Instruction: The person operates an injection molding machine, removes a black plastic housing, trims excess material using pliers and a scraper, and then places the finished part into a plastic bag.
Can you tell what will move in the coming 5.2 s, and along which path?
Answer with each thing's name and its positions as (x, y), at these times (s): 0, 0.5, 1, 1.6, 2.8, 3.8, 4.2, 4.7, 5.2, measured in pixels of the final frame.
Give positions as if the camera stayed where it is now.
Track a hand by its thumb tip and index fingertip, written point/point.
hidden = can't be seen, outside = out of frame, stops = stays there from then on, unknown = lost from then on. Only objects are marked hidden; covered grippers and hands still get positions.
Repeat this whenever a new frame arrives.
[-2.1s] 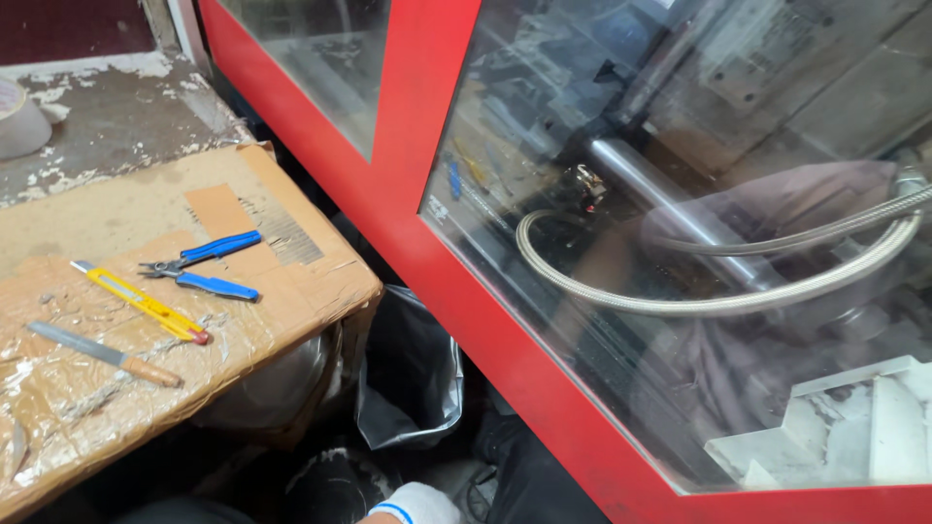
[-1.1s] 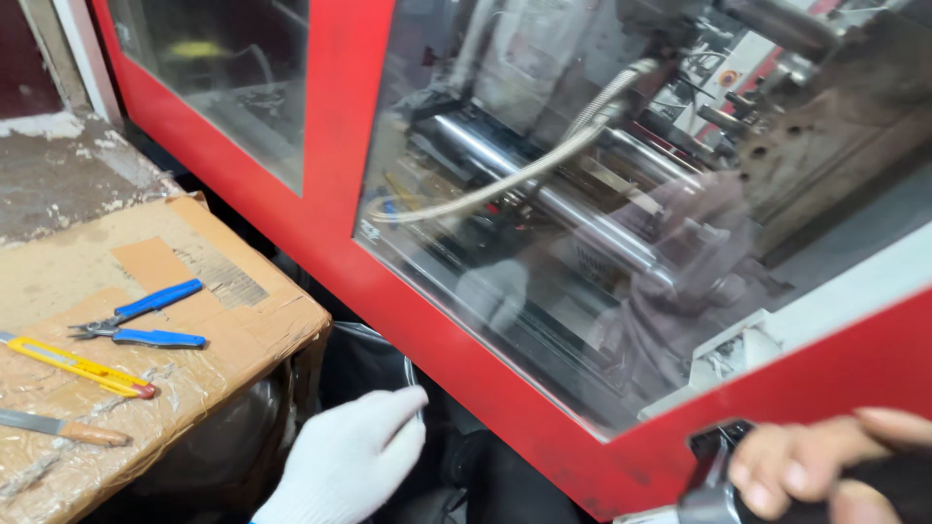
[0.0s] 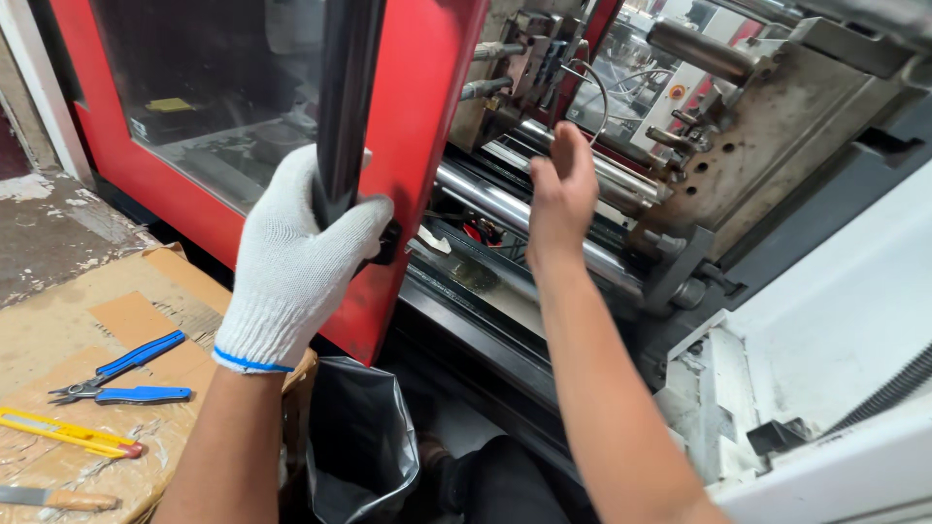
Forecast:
red sliding machine door with windows: (248, 102) (262, 136) (241, 103) (184, 103) outside stops
dark grey molded plastic housing: hidden (576, 56) (589, 59) (488, 375) outside outside outside outside outside
blue-handled cutting pliers: (121, 377) (121, 377) (121, 377) (121, 377) (121, 377) (363, 444) outside outside outside
left hand: (384, 205)/(362, 158) (374, 211)/(337, 146) (364, 216)/(331, 160) (369, 253)/(356, 216) outside/(322, 523) outside outside outside/(334, 522) outside/(348, 510)
right hand: (537, 161)/(561, 121) (605, 83)/(613, 62) (603, 77)/(612, 80) (507, 397)/(506, 364) outside (373, 453)/(359, 428) outside outside outside

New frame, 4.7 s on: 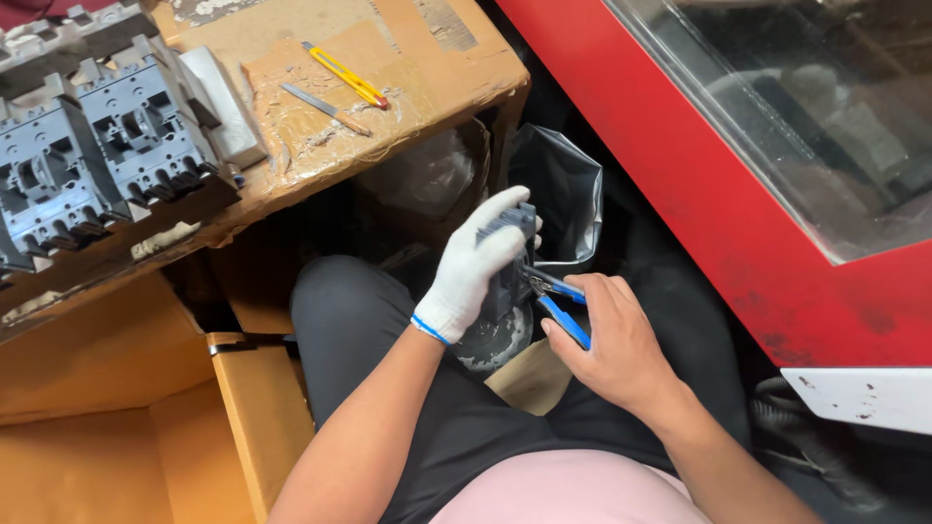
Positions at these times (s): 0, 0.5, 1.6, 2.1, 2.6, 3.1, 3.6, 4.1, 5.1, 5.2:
dark grey molded plastic housing: (508, 259) (518, 258) (537, 256) (509, 242) (541, 248) (460, 211) (476, 211) (473, 216) (361, 89) (367, 92)
blue-handled cutting pliers: (558, 301) (567, 299) (588, 289) (570, 301) (571, 317) (585, 288) (519, 146) (414, 58) (425, 60) (425, 60)
metal file with wooden handle: (325, 109) (325, 109) (325, 109) (325, 109) (325, 109) (325, 109) (325, 109) (325, 109) (478, 204) (469, 205)
left hand: (514, 231)/(525, 192) (532, 232)/(533, 200) (552, 263)/(564, 225) (500, 212)/(520, 195) (558, 265)/(545, 206) (464, 186)/(458, 159) (494, 224)/(454, 189) (492, 229)/(461, 195) (368, 84)/(364, 62) (377, 93)/(375, 68)
right hand: (550, 326)/(569, 283) (552, 314)/(564, 288) (600, 274)/(593, 264) (557, 322)/(573, 278) (557, 322)/(559, 285) (580, 270)/(568, 274) (488, 162)/(500, 128) (374, 93)/(381, 72) (480, 199)/(470, 212) (469, 194)/(462, 210)

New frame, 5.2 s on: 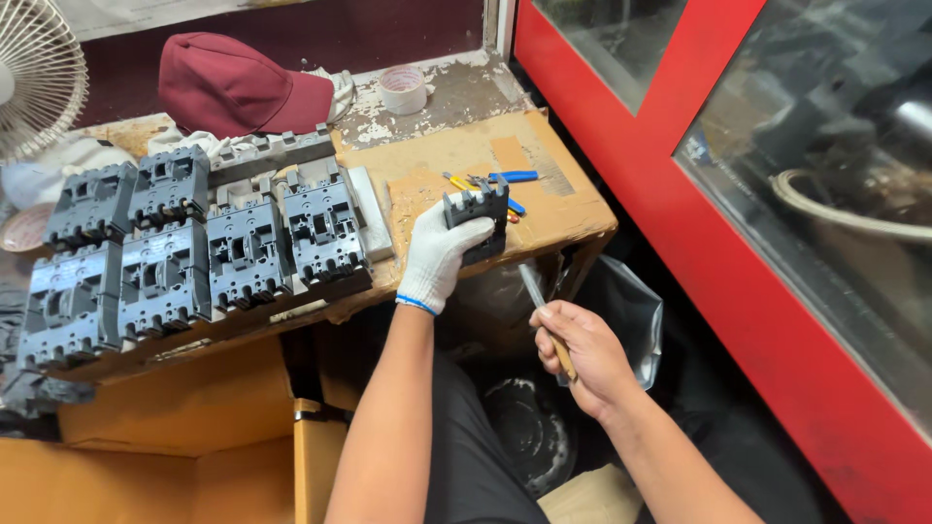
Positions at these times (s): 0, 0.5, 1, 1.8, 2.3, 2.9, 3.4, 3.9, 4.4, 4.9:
dark grey molded plastic housing: (479, 220) (485, 215) (486, 212) (641, 393) (499, 216) (486, 206) (481, 199) (490, 215) (559, 367) (558, 350)
metal file with wooden handle: (546, 320) (497, 257) (496, 249) (686, 290) (641, 272) (501, 256) (493, 243) (577, 298) (451, 228) (450, 217)
yellow utility knife: (460, 183) (460, 183) (460, 183) (460, 183) (460, 183) (460, 183) (460, 183) (460, 183) (460, 183) (451, 202)
left hand: (488, 222)/(488, 203) (493, 221)/(492, 197) (493, 216)/(493, 197) (616, 372)/(605, 303) (522, 231)/(521, 204) (492, 206)/(487, 179) (490, 204)/(485, 176) (499, 214)/(492, 186) (580, 389)/(561, 370) (565, 370)/(557, 354)
right hand: (547, 311)/(539, 323) (503, 262)/(500, 281) (508, 263)/(506, 282) (678, 305)/(668, 314) (643, 284)/(629, 297) (512, 261)/(508, 281) (497, 243)/(492, 262) (587, 317)/(578, 328) (479, 248)/(477, 237) (469, 212)/(470, 201)

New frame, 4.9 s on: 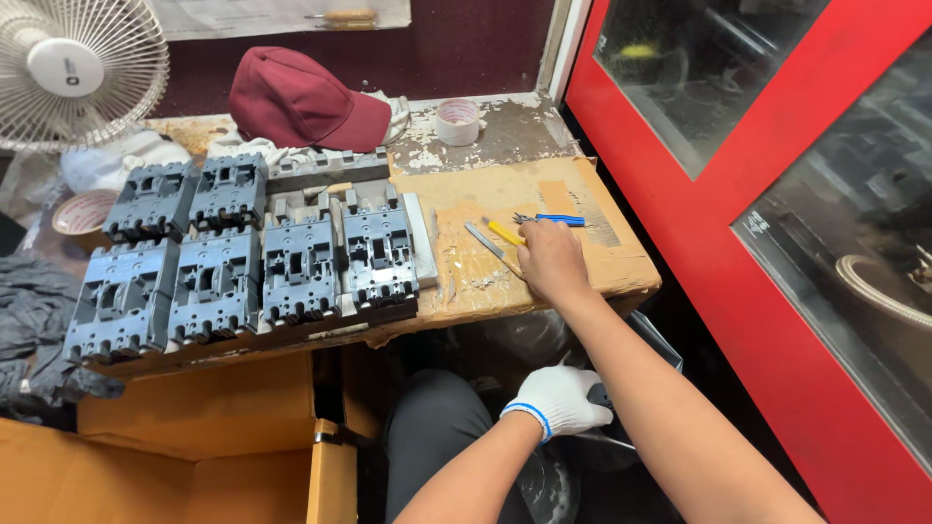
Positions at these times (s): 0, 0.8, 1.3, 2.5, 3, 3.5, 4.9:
dark grey molded plastic housing: (599, 394) (610, 401) (650, 433) (604, 401) (595, 396) (595, 378) (585, 382)
yellow utility knife: (507, 233) (664, 347) (698, 437) (616, 450) (608, 450) (608, 451) (631, 439)
left hand: (606, 417)/(596, 397) (625, 394)/(603, 369) (627, 380)/(638, 390) (592, 360)/(607, 367) (584, 359)/(598, 366) (580, 351)/(602, 345) (565, 352)/(589, 345)
right hand: (523, 244)/(525, 233) (665, 366)/(653, 364) (677, 452)/(685, 440) (629, 458)/(624, 450) (621, 460)/(619, 465) (618, 465)/(616, 467) (648, 461)/(654, 444)

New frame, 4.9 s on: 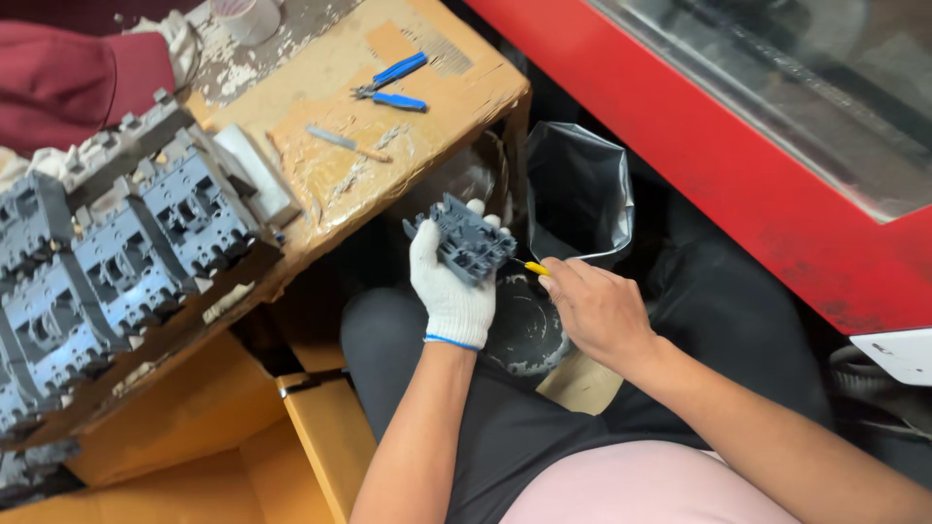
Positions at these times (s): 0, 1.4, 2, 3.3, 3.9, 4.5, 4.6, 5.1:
dark grey molded plastic housing: (466, 240) (475, 239) (493, 242) (486, 256) (474, 249) (467, 247) stops
yellow utility knife: (537, 269) (535, 277) (526, 273) (556, 251) (517, 302) (535, 282) stops
left hand: (429, 223)/(457, 202) (435, 232)/(465, 185) (476, 249)/(483, 191) (463, 232)/(498, 201) (439, 222)/(463, 191) (430, 222)/(453, 193) (429, 224)/(453, 193) (434, 229)/(447, 194)
right hand: (541, 285)/(543, 267) (551, 291)/(536, 264) (530, 288)/(555, 294) (567, 254)/(563, 260) (516, 310)/(526, 312) (541, 297)/(527, 270) stops

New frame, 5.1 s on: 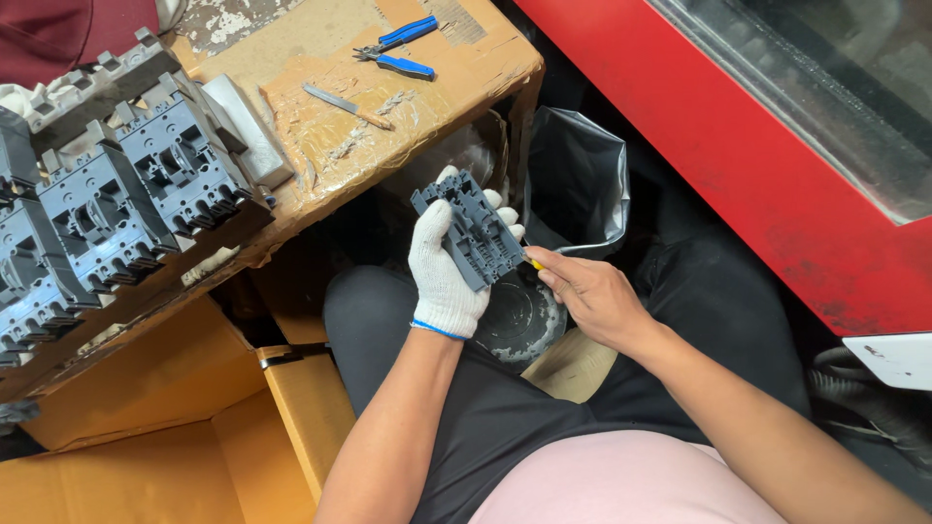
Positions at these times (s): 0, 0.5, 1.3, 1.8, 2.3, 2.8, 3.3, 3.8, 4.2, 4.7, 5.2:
dark grey molded plastic housing: (470, 230) (479, 232) (488, 242) (491, 242) (491, 236) (488, 244) (509, 242) outside (172, 63) (172, 76) hidden
yellow utility knife: (537, 263) (568, 254) (594, 270) (564, 269) (522, 264) (534, 267) (591, 250) (558, 276) (553, 278) (547, 280) (544, 283)
left hand: (441, 206)/(456, 171) (447, 220)/(458, 161) (449, 240)/(472, 159) (456, 236)/(474, 162) (476, 240)/(482, 168) (457, 236)/(479, 168) (468, 210)/(484, 142) outside outside/(140, 14) (171, 36)/(162, 50) unknown
right hand: (545, 279)/(529, 250) (542, 267)/(533, 250) (559, 288)/(552, 251) (566, 284)/(555, 242) (527, 282)/(547, 289) (545, 293)/(549, 276) (576, 262)/(565, 268) (552, 290)/(553, 278) (546, 291)/(547, 283) (538, 294)/(538, 287) (538, 298)/(538, 291)

